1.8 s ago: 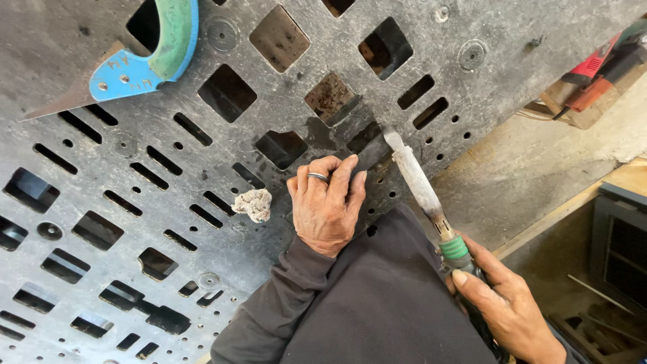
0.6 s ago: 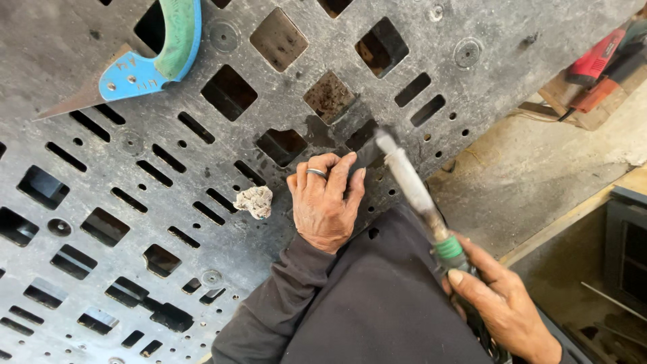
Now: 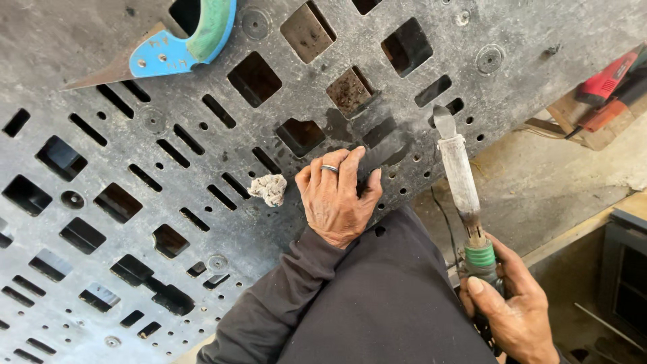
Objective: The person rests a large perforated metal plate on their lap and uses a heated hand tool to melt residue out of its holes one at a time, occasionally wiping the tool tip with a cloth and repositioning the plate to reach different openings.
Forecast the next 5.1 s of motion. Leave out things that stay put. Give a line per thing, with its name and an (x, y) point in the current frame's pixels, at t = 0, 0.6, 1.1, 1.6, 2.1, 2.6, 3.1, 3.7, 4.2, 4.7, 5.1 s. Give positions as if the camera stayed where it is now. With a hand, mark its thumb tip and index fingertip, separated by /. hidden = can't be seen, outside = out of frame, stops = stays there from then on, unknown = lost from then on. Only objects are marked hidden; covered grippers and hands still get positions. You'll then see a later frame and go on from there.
soldering iron with green handle: (474, 230) (472, 246) (546, 179) (526, 53) (498, 50) (482, 53) (479, 61) (488, 48) (519, 56) (547, 91) (556, 84)
crumpled white cloth: (268, 189) (268, 189) (268, 189) (267, 189) (401, 145) (403, 122) (400, 128) (300, 92) (306, 90) stops
dark grey plastic strip: (373, 158) (373, 158) (373, 158) (373, 158) (373, 158) (373, 158) (373, 158) (373, 158) (357, 176) (356, 178) (370, 172)
left hand: (377, 171)/(360, 146) (372, 173)/(360, 148) (371, 170)/(349, 148) (298, 196)/(277, 181) (423, 155)/(412, 131) (418, 134)/(403, 110) (416, 141)/(396, 123) (329, 79)/(299, 61) (363, 188)/(353, 160) (367, 190)/(357, 165) (378, 191)/(370, 166)
right hand: (472, 283)/(482, 241) (459, 301)/(468, 254) (550, 238)/(553, 190) (525, 101)/(545, 71) (505, 95)/(513, 65) (503, 98)/(498, 66) (502, 101)/(494, 72) (506, 93)/(498, 63) (554, 87)/(537, 55) (601, 97)/(574, 59) (600, 96)/(577, 59)

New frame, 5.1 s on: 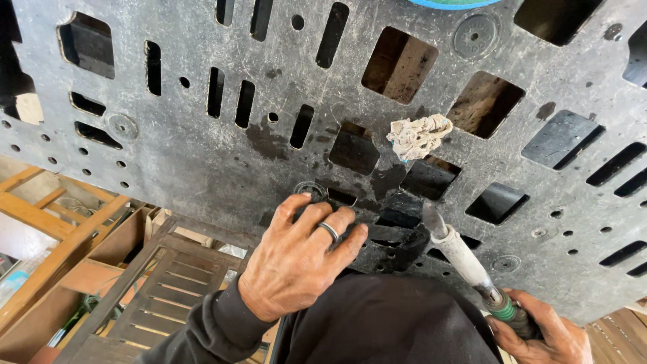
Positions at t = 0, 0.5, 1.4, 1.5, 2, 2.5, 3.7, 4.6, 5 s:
soldering iron with green handle: (486, 288) (465, 287) (451, 269) (451, 269) (450, 269) (443, 269) (417, 277) (418, 282) (429, 278)
dark grey plastic strip: (354, 226) (355, 221) (345, 218) (345, 218) (345, 216) (339, 206) stops
left hand: (343, 251)/(361, 226) (368, 224)/(365, 214) (372, 217)/(364, 213) (372, 217)/(364, 213) (372, 217)/(364, 213) (366, 209)/(359, 206) (358, 211)/(369, 199) stops
right hand: (490, 321)/(512, 294) (482, 322)/(493, 293) (463, 302)/(478, 276) (463, 303)/(477, 277) (463, 303)/(473, 277) (453, 303)/(465, 280) (411, 317)/(436, 296) (412, 318)/(441, 301) (428, 317)/(454, 295)

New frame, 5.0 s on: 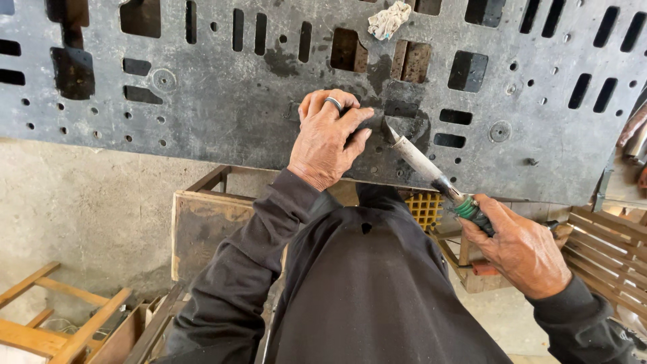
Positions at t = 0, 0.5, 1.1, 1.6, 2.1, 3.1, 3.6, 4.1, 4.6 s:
right hand: (462, 225)/(475, 196) (470, 218)/(483, 193) (463, 232)/(477, 203) (461, 235)/(475, 206) (474, 225)/(478, 205) (468, 234)/(482, 204) (468, 224)/(484, 203) (462, 235)/(481, 213) (460, 237)/(475, 208)

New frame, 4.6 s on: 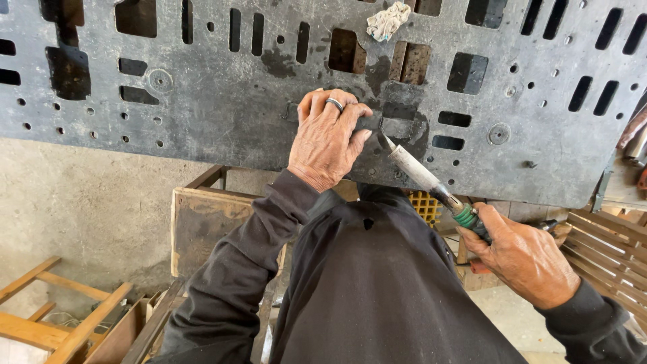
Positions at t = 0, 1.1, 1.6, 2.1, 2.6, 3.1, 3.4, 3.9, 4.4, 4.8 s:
soldering iron with green handle: (447, 199) (444, 197) (444, 195) (445, 196) (457, 123) (437, 196) (379, 269) (343, 263) (358, 246) (357, 243)
dark grey plastic strip: (342, 115) (343, 116) (342, 118) (302, 116) (287, 24) outside outside stops
left hand: (367, 134)/(365, 113) (366, 134)/(365, 112) (366, 135)/(364, 114) (337, 120)/(333, 113) (302, 20)/(301, 4) outside (370, 82)/(379, 71) (396, 121)/(393, 121) (396, 121)/(396, 123) (407, 130)/(406, 130)
right hand: (457, 239)/(473, 210) (457, 232)/(467, 209) (459, 230)/(468, 204) (462, 226)/(465, 209) (450, 160)/(448, 156) (382, 226)/(414, 210) (346, 311)/(389, 292) (318, 324)/(358, 284) (327, 294)/(374, 266) (330, 301)/(370, 268)

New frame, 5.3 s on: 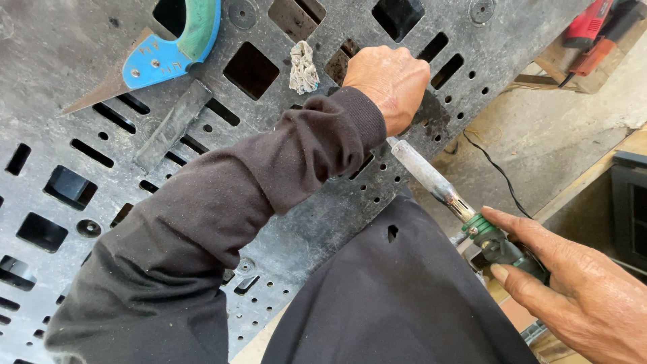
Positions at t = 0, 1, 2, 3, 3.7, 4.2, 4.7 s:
soldering iron with green handle: (461, 209) (456, 212) (493, 267) (469, 238) (463, 207) (469, 194) (469, 186)
right hand: (491, 274)/(486, 220) (500, 302)/(474, 255) (517, 307)/(496, 242) (488, 303)/(482, 256) (478, 271)/(470, 223) (488, 256)/(475, 207) (489, 248)/(475, 200)

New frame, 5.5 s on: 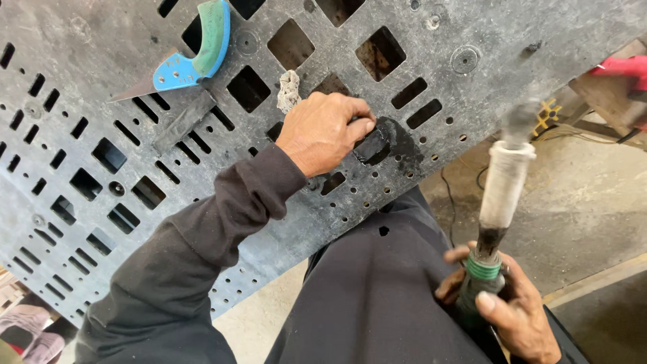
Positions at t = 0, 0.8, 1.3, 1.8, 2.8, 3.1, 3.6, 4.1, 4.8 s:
soldering iron with green handle: (488, 243) (428, 225) (435, 216) (437, 212) (438, 218) (464, 206) (490, 168) (491, 166) (480, 199)
left hand: (369, 124)/(369, 121) (372, 139)/(370, 138) (371, 138)/(368, 144) (357, 143)/(362, 139) (372, 141)/(372, 143) (376, 149)/(367, 135) (372, 142)/(367, 137) (375, 143)/(370, 141) (387, 145)/(368, 131)
right hand: (486, 297)/(473, 251) (437, 267)/(441, 241) (451, 252)/(450, 240) (452, 251)/(449, 241) (452, 255)/(458, 237) (486, 241)/(493, 218) (531, 197)/(535, 168) (525, 192)/(533, 166) (512, 233)/(508, 214)

